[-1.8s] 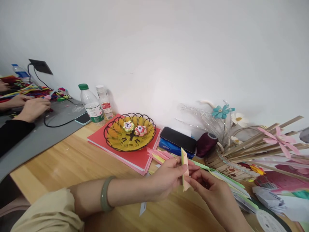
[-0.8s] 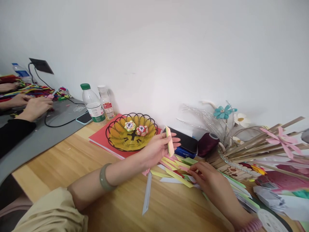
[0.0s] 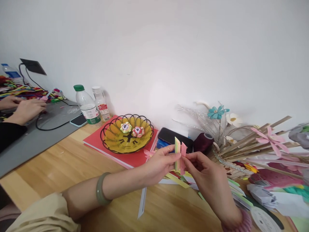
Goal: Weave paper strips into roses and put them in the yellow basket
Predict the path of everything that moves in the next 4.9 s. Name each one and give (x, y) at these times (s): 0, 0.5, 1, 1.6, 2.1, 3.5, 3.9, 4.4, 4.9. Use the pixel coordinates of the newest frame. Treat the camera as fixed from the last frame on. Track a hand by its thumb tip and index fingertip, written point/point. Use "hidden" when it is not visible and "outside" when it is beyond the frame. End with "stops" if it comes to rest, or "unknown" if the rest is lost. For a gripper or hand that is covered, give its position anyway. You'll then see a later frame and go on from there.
stack of folded pastel paper strips: (178, 155) (180, 160) (180, 166) (194, 187) (198, 197) (182, 204) (198, 196) (193, 200) (190, 196)
left hand: (183, 152)/(187, 152) (187, 158)/(191, 152) (194, 169)/(194, 172) (201, 193)/(199, 208) (200, 209)/(195, 213) (176, 200)/(176, 201) (212, 202)/(214, 191) (202, 188)/(208, 189) (200, 187)/(200, 187)
right hand: (183, 158)/(182, 162) (183, 163)/(178, 158) (194, 165)/(190, 156) (197, 190)/(187, 180) (198, 199)/(191, 195) (194, 211)/(191, 214) (195, 206)/(187, 207) (189, 228)/(210, 176) (189, 216)/(200, 170)

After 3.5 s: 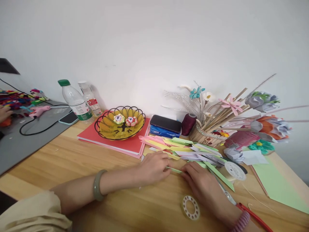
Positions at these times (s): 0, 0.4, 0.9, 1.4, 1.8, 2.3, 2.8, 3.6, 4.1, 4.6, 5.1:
stack of folded pastel paper strips: (176, 170) (185, 156) (181, 158) (180, 157) (180, 158) (180, 158) (178, 157) (179, 166) (184, 164) (174, 172) (174, 172)
left hand: (170, 168)/(171, 169) (193, 152)/(196, 150) (186, 146)/(192, 149) (185, 147)/(186, 150) (186, 148)/(184, 153) (185, 148)/(187, 151) (185, 147)/(185, 152) (189, 166)/(183, 171) (188, 171)/(192, 169) (167, 171)/(170, 171) (169, 170)/(168, 173)
right hand: (185, 172)/(183, 176) (183, 163)/(178, 166) (181, 180)/(191, 137) (180, 173)/(185, 137) (177, 172)/(184, 137) (178, 173)/(180, 140) (178, 175)/(184, 136) (188, 160)/(184, 160) (192, 163)/(191, 166) (186, 180)/(177, 173) (186, 182)/(175, 174)

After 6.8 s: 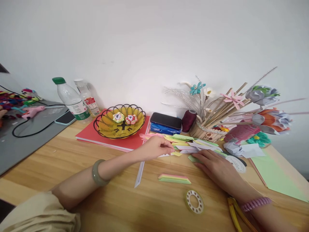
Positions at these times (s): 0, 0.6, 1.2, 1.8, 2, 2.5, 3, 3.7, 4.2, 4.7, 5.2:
stack of folded pastel paper strips: hidden (186, 146) (165, 132) (163, 129) (173, 140) (175, 139) (174, 137) (170, 131) (158, 118) stops
left hand: (175, 151)/(175, 152) (184, 144)/(188, 144) (170, 133)/(170, 131) (167, 131)/(170, 129) (175, 148)/(181, 142) (181, 144)/(181, 140) (178, 139)/(180, 139) (173, 131)/(175, 131) (161, 116)/(164, 114) (158, 113)/(161, 112) (158, 115)/(161, 113)
right hand: (196, 162)/(194, 158) (190, 140)/(184, 140) (177, 149)/(176, 149) (182, 144)/(181, 142) (178, 149)/(175, 145) (179, 152)/(175, 148) (179, 152)/(175, 144) (183, 143)/(179, 138) (177, 144)/(172, 142) (177, 144)/(176, 146) (193, 138)/(192, 135)

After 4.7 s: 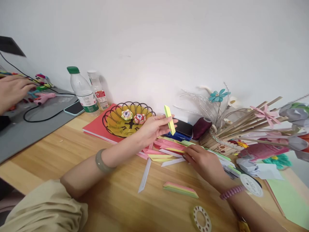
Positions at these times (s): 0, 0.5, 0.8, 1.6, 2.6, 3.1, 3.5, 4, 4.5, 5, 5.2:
stack of folded pastel paper strips: (169, 120) (170, 120) (170, 122) (171, 123) (171, 123) (170, 123) (170, 124) (171, 125) (177, 136) (183, 141) (184, 141)
left hand: (173, 117)/(176, 117) (172, 119)/(176, 118) (174, 121)/(177, 119) (174, 121)/(177, 120) (174, 121)/(177, 120) (173, 121)/(176, 120) (173, 122)/(176, 120) (173, 124)/(177, 122) (181, 135)/(183, 134) (190, 141)/(190, 142) (189, 140)/(189, 141)
right hand: (186, 153)/(184, 154) (205, 149)/(203, 145) (203, 152)/(197, 147) (209, 137)/(206, 139) (198, 145)/(192, 143) (187, 152)/(188, 148) (185, 146)/(188, 150) (192, 143)/(194, 149) (208, 140)/(204, 139) (200, 155)/(195, 147) (192, 157)/(188, 147)

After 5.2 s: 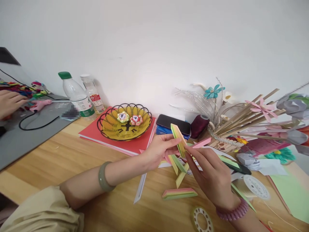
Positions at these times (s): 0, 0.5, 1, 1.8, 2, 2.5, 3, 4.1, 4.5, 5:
stack of folded pastel paper strips: (179, 140) (178, 140) (178, 141) (177, 142) (177, 142) (172, 133) (164, 122) (176, 138) (174, 143) (176, 147)
left hand: (184, 139)/(184, 140) (184, 143)/(185, 142) (185, 146)/(185, 144) (183, 146)/(184, 145) (183, 146)/(184, 145) (177, 134)/(178, 132) (168, 121)/(170, 119) (183, 140)/(181, 142) (184, 142)/(177, 143) (186, 147)/(179, 149)
right hand: (189, 156)/(183, 146) (183, 155)/(177, 147) (182, 155)/(177, 149) (182, 156)/(175, 149) (181, 156)/(175, 149) (180, 154)/(177, 147) (173, 151)/(172, 157) (181, 147)/(180, 143) (180, 150)/(178, 151) (182, 155)/(183, 156)

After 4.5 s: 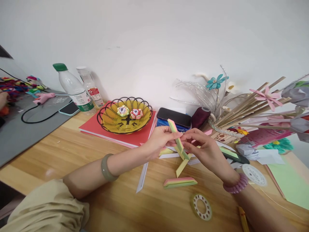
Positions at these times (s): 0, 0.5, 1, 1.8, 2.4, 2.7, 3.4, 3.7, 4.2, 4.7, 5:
stack of folded pastel paper strips: (180, 182) (180, 182) (181, 182) (174, 183) (176, 185) stops
stack of folded pastel paper strips: (176, 135) (178, 139) (193, 165) (173, 191) (177, 196) stops
folded green paper strip: hidden hidden hidden hidden hidden (180, 140) (179, 130) (179, 130) (181, 130) (187, 128) hidden
left hand: (186, 133)/(179, 135) (188, 138)/(181, 141) (173, 191)/(175, 182) (163, 181)/(166, 183) (164, 163)/(166, 165) (163, 158)/(164, 160) (184, 132)/(182, 130) (184, 131)/(182, 131) (186, 132)/(184, 132) (176, 121)/(176, 120) (175, 119)/(176, 119)
right hand: (182, 141)/(179, 143) (183, 146)/(184, 147) (204, 177)/(201, 175) (186, 195)/(180, 196) (191, 152)/(190, 151) (188, 146)/(191, 151) (186, 137)/(183, 137) (183, 138)/(185, 139) (188, 137)/(185, 139) (199, 133)/(196, 133) (192, 153)/(187, 155)

